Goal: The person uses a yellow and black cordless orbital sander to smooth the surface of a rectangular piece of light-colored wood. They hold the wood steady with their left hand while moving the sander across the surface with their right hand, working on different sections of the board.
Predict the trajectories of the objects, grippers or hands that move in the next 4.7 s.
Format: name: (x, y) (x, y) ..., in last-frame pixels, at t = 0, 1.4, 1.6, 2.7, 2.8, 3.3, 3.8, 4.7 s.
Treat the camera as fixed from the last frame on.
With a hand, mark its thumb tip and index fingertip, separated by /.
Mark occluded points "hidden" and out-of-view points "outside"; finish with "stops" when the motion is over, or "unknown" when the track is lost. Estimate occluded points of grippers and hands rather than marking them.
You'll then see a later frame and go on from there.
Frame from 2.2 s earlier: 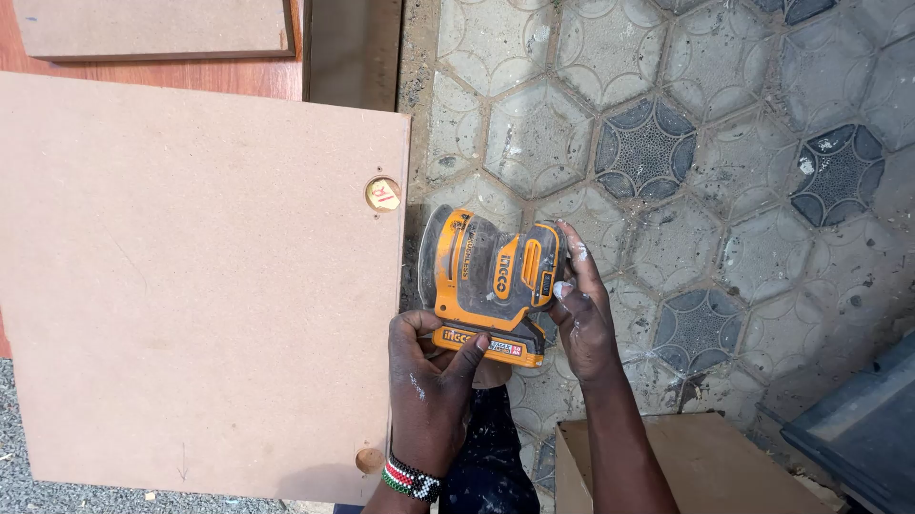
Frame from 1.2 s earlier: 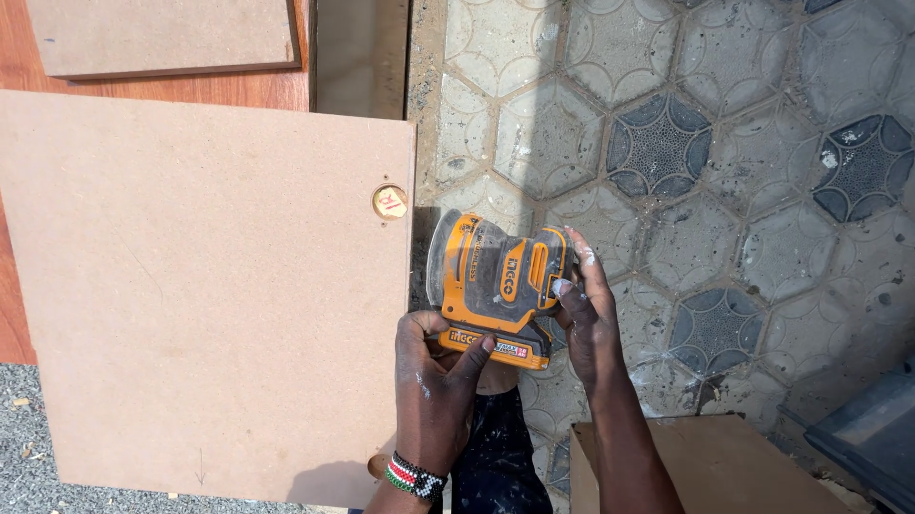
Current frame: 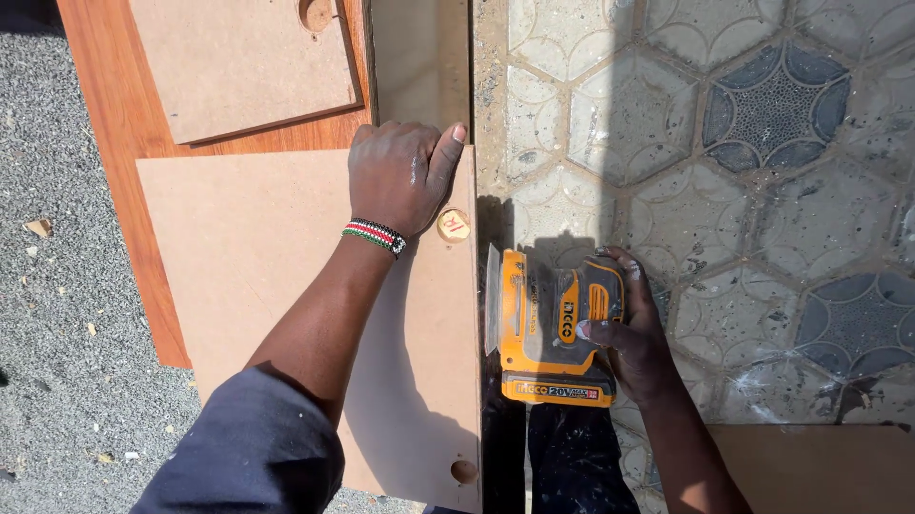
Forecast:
yellow and black orbital sander: (552, 321) (554, 219) (523, 305) (515, 317) (515, 269) (504, 260) (503, 245) (534, 279)
light-colored board with two hinge holes: (326, 314) (316, 317) (301, 314) (305, 308) (307, 309) (305, 306) (312, 306) (324, 287)
left hand: (463, 129)/(429, 170) (422, 131)/(444, 149) (400, 125)/(403, 158) (412, 153)/(405, 139) (416, 153)/(407, 143) (410, 150)/(402, 141) (411, 152)/(401, 139) (423, 127)/(423, 118)
right hand: (583, 322)/(605, 254) (578, 225)/(617, 141) (550, 318)/(584, 240) (536, 320)/(570, 255) (540, 270)/(574, 204) (530, 270)/(562, 193) (521, 218)/(499, 203) (560, 276)/(590, 209)

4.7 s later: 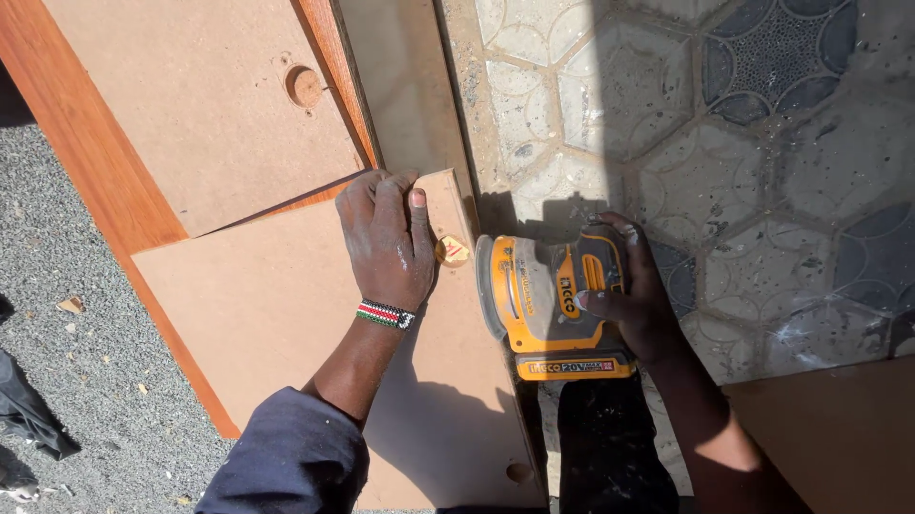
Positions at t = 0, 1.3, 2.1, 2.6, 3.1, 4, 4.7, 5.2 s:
yellow and black orbital sander: (555, 303) (445, 221) (563, 303) (589, 460) (535, 253) (544, 299) (560, 361) (558, 353)
light-colored board with two hinge holes: (350, 357) (331, 380) (352, 350) (354, 361) (361, 357) (368, 358) (351, 356) (346, 363)
left hand: (414, 189)/(413, 175) (350, 204)/(371, 141) (447, 318)/(394, 281) (439, 317)/(382, 285) (453, 317)/(379, 279) (465, 325)/(387, 282) (453, 319)/(379, 280) (450, 313)/(376, 278)
right hand: (582, 298)/(600, 220) (476, 267)/(394, 175) (585, 312)/(612, 223) (618, 471)/(624, 389) (569, 246)/(578, 184) (555, 255)/(542, 260) (589, 365)/(595, 281) (586, 359)/(597, 278)

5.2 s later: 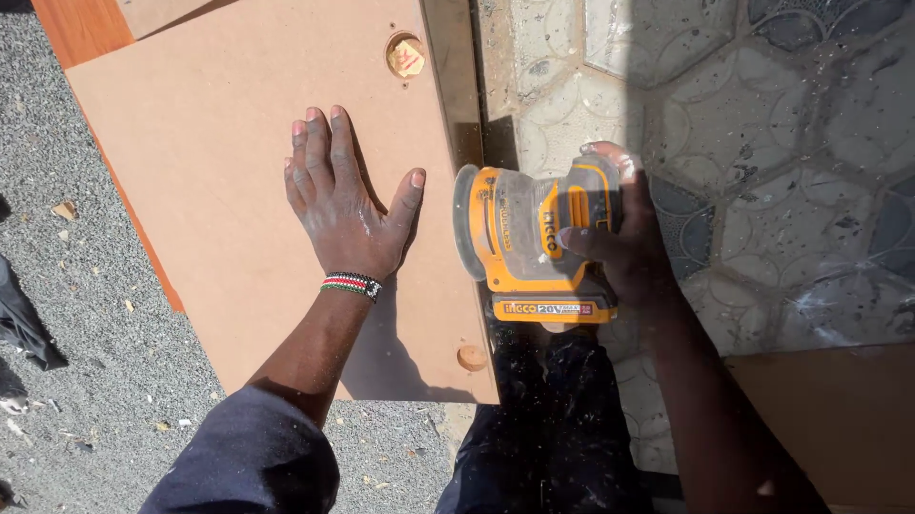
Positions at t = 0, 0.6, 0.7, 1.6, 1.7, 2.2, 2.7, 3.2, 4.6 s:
yellow and black orbital sander: (539, 236) (556, 395) (556, 372) (537, 411) (536, 374) (531, 415) (531, 291) (532, 391) (522, 278)
light-colored board with two hinge holes: (293, 207) (286, 214) (286, 222) (287, 265) (290, 259) (290, 254) (305, 252) (314, 260) (301, 255)
left hand: (419, 171)/(337, 114) (422, 162)/(340, 116) (422, 159)/(343, 114) (424, 263)/(368, 213) (435, 263)/(375, 211) (435, 263)/(371, 214) (434, 266)/(372, 214) stops
right hand: (569, 237)/(594, 152) (581, 411)/(610, 327) (580, 394)/(613, 307) (561, 432)/(595, 350) (561, 388)/(591, 310) (556, 429)/(581, 348) (567, 275)/(539, 238) (542, 342)/(506, 329) (558, 284)/(585, 206)

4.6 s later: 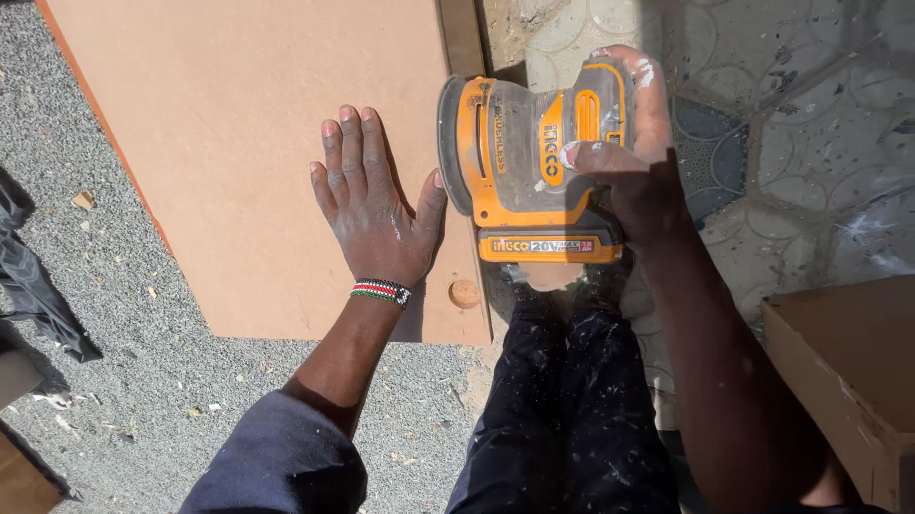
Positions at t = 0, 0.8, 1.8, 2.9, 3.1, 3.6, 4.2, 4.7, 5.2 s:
yellow and black orbital sander: (535, 160) (544, 173) (561, 157) (542, 22) (556, 133) (617, 35) (575, 171) (388, 71) (360, 216)
light-colored board with two hinge holes: (286, 157) (280, 165) (268, 158) (221, 12) (232, 19) (270, 92) (289, 175) (285, 187) (270, 206)
left hand: (441, 173)/(366, 116) (447, 173)/(373, 118) (425, 62)/(397, 41) outside outside outside (382, 164)/(319, 131) (273, 194)/(312, 165) (188, 251)/(268, 189)
right hand: (577, 156)/(604, 60) (586, 159)/(611, 80) (574, 132)/(608, 56) outside (581, 96)/(566, 104) (656, 2)/outside (572, 208)/(641, 30) (403, 117)/outside (395, 249)/(294, 150)

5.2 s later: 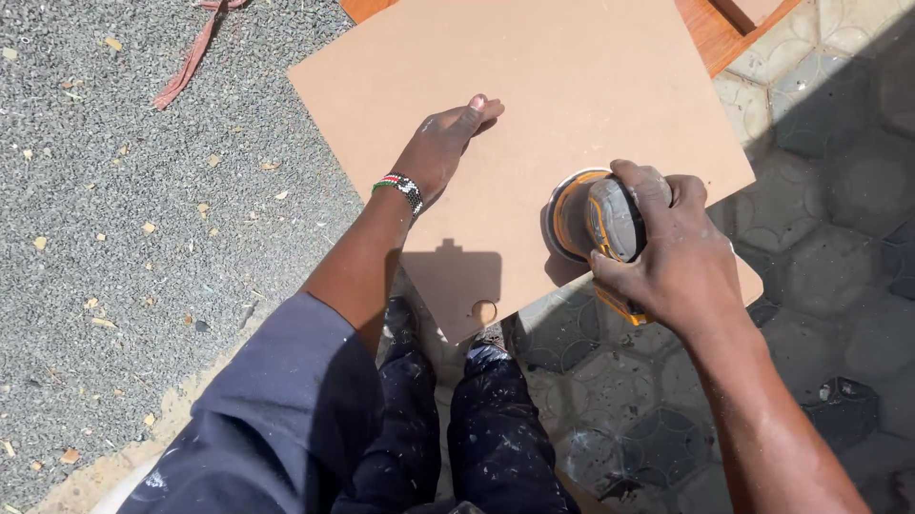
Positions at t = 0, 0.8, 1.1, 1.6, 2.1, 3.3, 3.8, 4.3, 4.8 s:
yellow and black orbital sander: (600, 228) (491, 254) (531, 242) (588, 306) outside (602, 212) (641, 211) (674, 250) (643, 346)
light-colored board with two hinge holes: (522, 136) (508, 119) (505, 127) (472, 123) outside (496, 140) (495, 161) (536, 166) (537, 153)
left hand: (481, 97)/(501, 109) (402, 215)/(402, 228) (434, 223)/(447, 226) (441, 262)/(418, 236) outside (500, 322)/(527, 283) (370, 111)/(363, 140) (498, 49)/(472, 4) (648, 116)/(675, 65)
right hand: (599, 263)/(617, 166) (483, 290)/(517, 200) (523, 270)/(572, 188) (580, 338)/(664, 227) outside (587, 231)/(673, 144) (635, 224)/(745, 152) (668, 261)/(787, 209) (635, 371)/(711, 346)

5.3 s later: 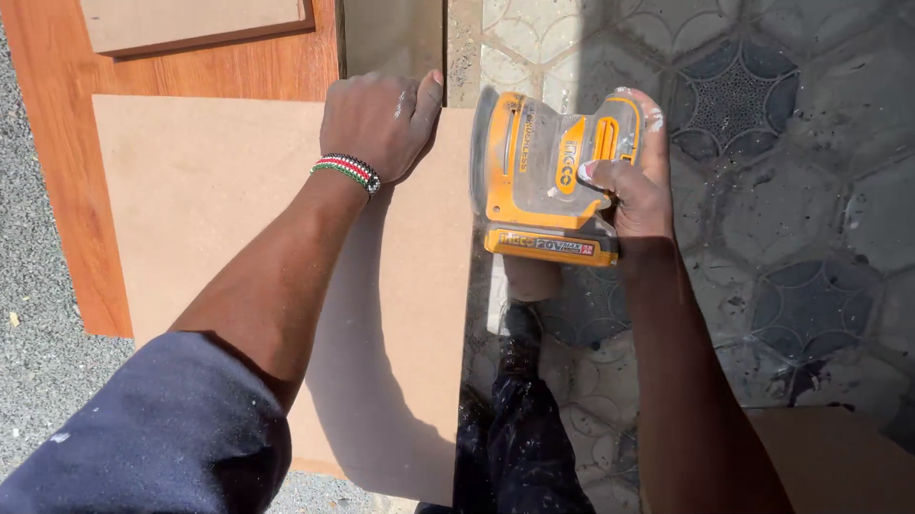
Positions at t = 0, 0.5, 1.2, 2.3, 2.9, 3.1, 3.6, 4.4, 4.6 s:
yellow and black orbital sander: (552, 174) (521, 322) (515, 307) (489, 355) (497, 230) (488, 317) (506, 187) (484, 276) (475, 331)
light-colored board with two hinge holes: (293, 286) (296, 284) (294, 276) (298, 285) (306, 248) (299, 242) (296, 225) (295, 219) (296, 210)
left hand: (433, 78)/(398, 124) (423, 91)/(392, 148) (422, 87)/(383, 145) (414, 91)/(377, 153) (424, 92)/(404, 109) (422, 94)/(384, 123) (417, 70)/(383, 116) (406, 66)/(379, 97) (402, 62)/(371, 100)
right hand: (592, 171)/(620, 96) (551, 328)/(580, 252) (548, 313)/(574, 235) (517, 363)/(544, 293) (533, 195)/(501, 202) (537, 260)/(499, 270) (531, 188)/(568, 119) (512, 285)/(547, 210) (501, 347)/(537, 276)

